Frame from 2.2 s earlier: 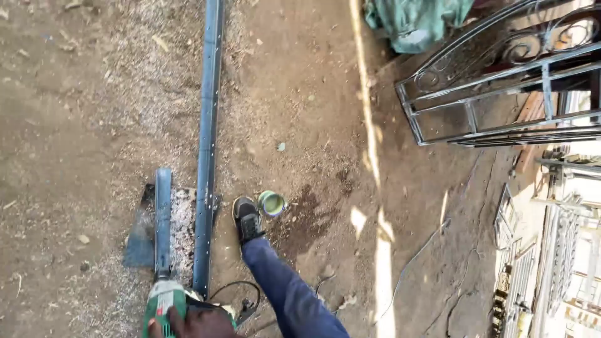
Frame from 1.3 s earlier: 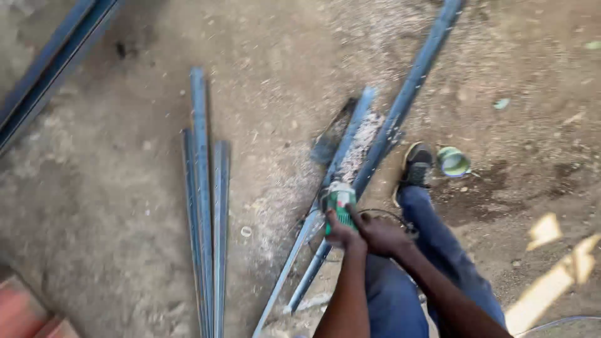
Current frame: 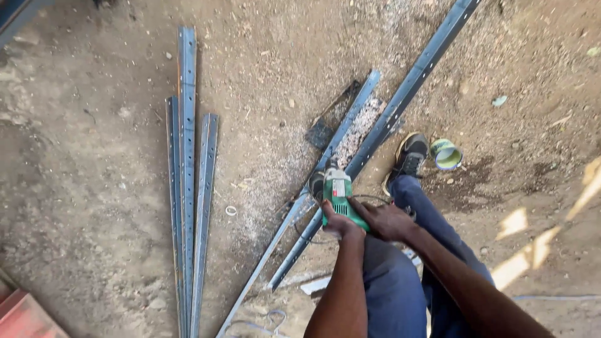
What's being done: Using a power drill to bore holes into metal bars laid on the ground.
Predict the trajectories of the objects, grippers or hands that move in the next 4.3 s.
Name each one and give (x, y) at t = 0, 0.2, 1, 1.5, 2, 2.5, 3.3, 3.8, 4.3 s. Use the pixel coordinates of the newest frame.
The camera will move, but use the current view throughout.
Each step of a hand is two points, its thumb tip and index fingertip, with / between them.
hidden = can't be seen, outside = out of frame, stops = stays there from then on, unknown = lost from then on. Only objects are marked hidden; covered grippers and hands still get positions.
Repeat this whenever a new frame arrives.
left hand: (331, 193)/(341, 199) (333, 192)/(343, 198) (328, 191)/(340, 194) (326, 189)/(339, 196) (325, 192)/(339, 199) (328, 188)/(342, 193) (321, 187)/(336, 196) (324, 178)/(339, 190) (321, 182)/(332, 193)
right hand: (370, 228)/(349, 198) (373, 226)/(352, 197) (375, 225)/(350, 195) (375, 220)/(348, 195) (376, 216)/(349, 197) (378, 217)/(356, 194) (372, 217)/(363, 205) stops

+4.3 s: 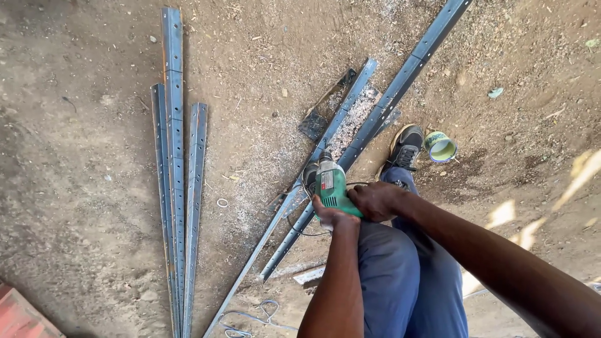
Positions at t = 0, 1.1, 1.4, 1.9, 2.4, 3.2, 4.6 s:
green power drill: (331, 187) (328, 187) (328, 187) (328, 187) (327, 187) (325, 186) (354, 195)
left hand: (315, 178)/(327, 188) (312, 176)/(329, 190) (312, 175)/(328, 188) (312, 175)/(327, 189) (311, 178)/(327, 188) (309, 179)/(324, 189) (363, 197)/(342, 191)
right hand: (364, 210)/(357, 200) (362, 207)/(358, 199) (360, 207)/(355, 199) (360, 207)/(354, 198) (358, 206)/(354, 198) (357, 204)/(352, 196) (373, 232)/(371, 211)

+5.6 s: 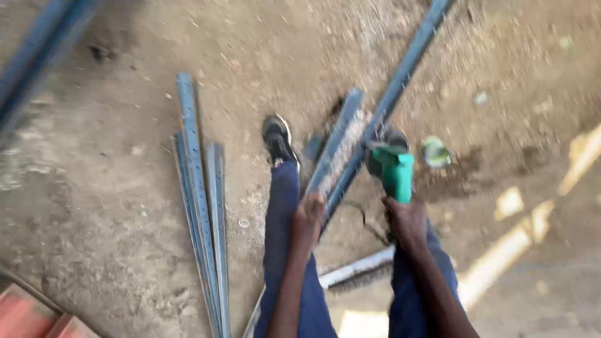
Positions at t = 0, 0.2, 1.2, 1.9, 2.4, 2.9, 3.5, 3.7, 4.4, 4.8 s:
green power drill: (393, 169) (370, 194) (399, 230) (360, 192) (354, 184) (352, 187) stops
left hand: (313, 190)/(315, 191) (307, 201)/(312, 203) (402, 203)/(388, 197) (363, 175)/(361, 177) (353, 169)/(358, 173) (350, 169)/(356, 173) (349, 167)/(354, 170) (348, 168)/(354, 170) (335, 191)/(337, 191) (338, 190)/(343, 195)
right hand: (380, 191)/(387, 195) (368, 224)/(374, 230) (401, 264)/(402, 259) (367, 225)/(376, 197) (360, 215)/(368, 189) (360, 216)/(368, 190) (360, 214)/(368, 187) (359, 215)/(367, 188) (363, 212)/(358, 191) (371, 211)/(360, 189)

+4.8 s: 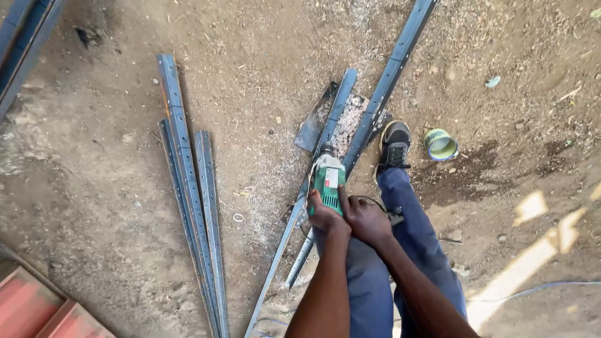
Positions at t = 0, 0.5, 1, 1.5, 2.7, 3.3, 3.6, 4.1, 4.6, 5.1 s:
left hand: (317, 186)/(326, 193) (322, 183)/(324, 185) (320, 182)/(325, 185) (318, 179)/(324, 186) (312, 175)/(324, 186) (310, 178)/(322, 187) (309, 180)/(323, 190) (312, 177)/(323, 183) stops
right hand: (353, 212)/(340, 186) (353, 213)/(343, 182) (353, 220)/(343, 181) (358, 218)/(340, 180) (361, 216)/(349, 198) (353, 210)/(347, 199) (353, 210)/(349, 198) (352, 206)/(349, 197) stops

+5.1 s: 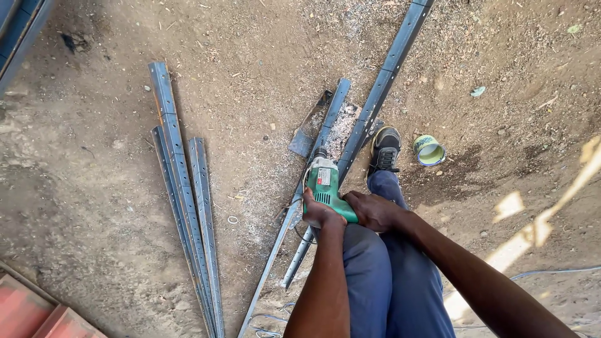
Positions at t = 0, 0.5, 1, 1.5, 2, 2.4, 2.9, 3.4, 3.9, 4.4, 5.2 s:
green power drill: (323, 184) (323, 184) (324, 183) (324, 182) (323, 182) (323, 184) (326, 178) (335, 201) (358, 185) (351, 172) (344, 162)
left hand: (311, 186)/(321, 192) (309, 185)/(320, 193) (311, 186)/(321, 191) (311, 181)/(321, 190) (311, 176)/(319, 191) (308, 180)/(319, 193) (307, 180)/(317, 186) (330, 206)/(327, 204) (359, 186)/(339, 182) (350, 174)/(337, 169) (330, 156)/(327, 153)
right hand: (352, 216)/(348, 207) (351, 212)/(345, 205) (354, 212)/(348, 204) (355, 212)/(348, 203) (355, 211)/(348, 202) (357, 211)/(349, 200) (360, 210)/(350, 191) (364, 249)/(360, 216) (363, 227)/(369, 207) (359, 214)/(364, 192) (353, 207)/(362, 190)

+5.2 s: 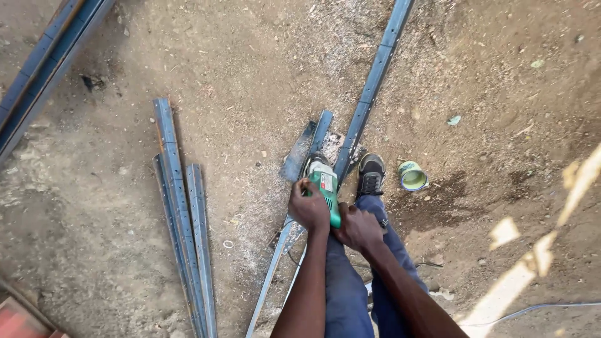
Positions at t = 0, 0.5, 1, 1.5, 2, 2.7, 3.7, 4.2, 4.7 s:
green power drill: (323, 188) (326, 186) (323, 179) (325, 171) (323, 172) stops
left hand: (308, 183)/(306, 179) (307, 186)/(313, 185) (301, 181)/(308, 181) (319, 173)/(318, 175) (312, 173)/(314, 172) (310, 170)/(313, 170) stops
right hand: (333, 231)/(343, 215) (348, 224)/(339, 188) (344, 218)/(330, 185) (342, 207)/(329, 184) (337, 207)/(326, 179) (338, 205)/(326, 176) stops

